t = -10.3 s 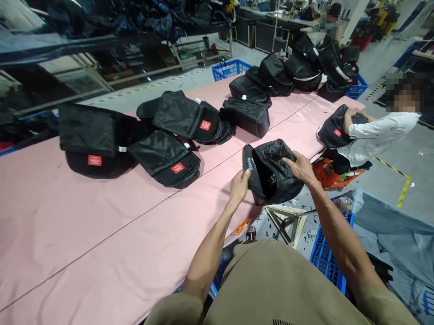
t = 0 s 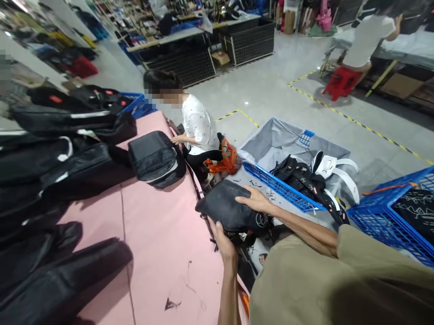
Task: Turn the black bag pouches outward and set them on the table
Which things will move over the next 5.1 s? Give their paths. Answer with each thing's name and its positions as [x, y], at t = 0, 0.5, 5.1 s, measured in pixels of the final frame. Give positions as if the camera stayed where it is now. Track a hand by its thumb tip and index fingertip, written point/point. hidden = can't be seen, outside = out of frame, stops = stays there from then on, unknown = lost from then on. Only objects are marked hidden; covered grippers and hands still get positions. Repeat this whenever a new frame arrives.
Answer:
black backpack with white print: [233, 209] [246, 210] hidden
left hand: [218, 220]/[208, 210] [243, 230]/[235, 223] unknown
right hand: [235, 198]/[236, 190] [264, 215]/[262, 212] unknown

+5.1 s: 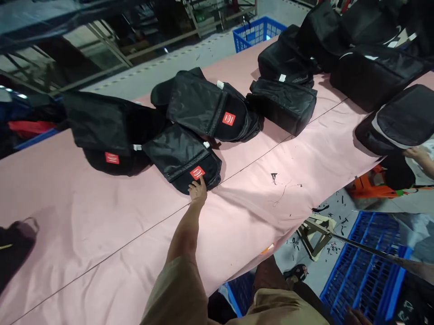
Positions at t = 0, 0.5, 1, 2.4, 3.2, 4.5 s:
black backpack with white print and red inner label: hidden [222, 191] [361, 293] outside [428, 263] [374, 257]

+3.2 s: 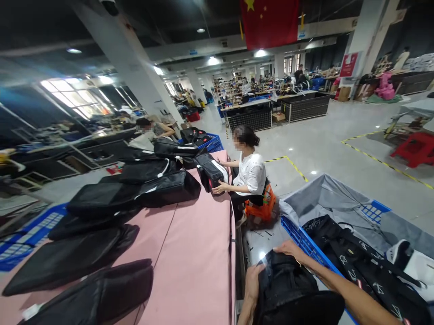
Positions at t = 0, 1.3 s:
black backpack with white print and red inner label: [292, 292] outside
left hand: [266, 261]/[267, 274] [245, 310]/[244, 321]

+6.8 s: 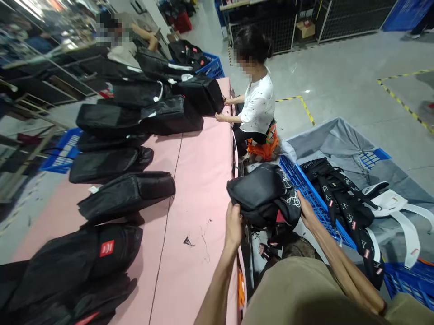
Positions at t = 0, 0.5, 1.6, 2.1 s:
black backpack with white print and red inner label: [264, 194] [276, 210] hidden hidden

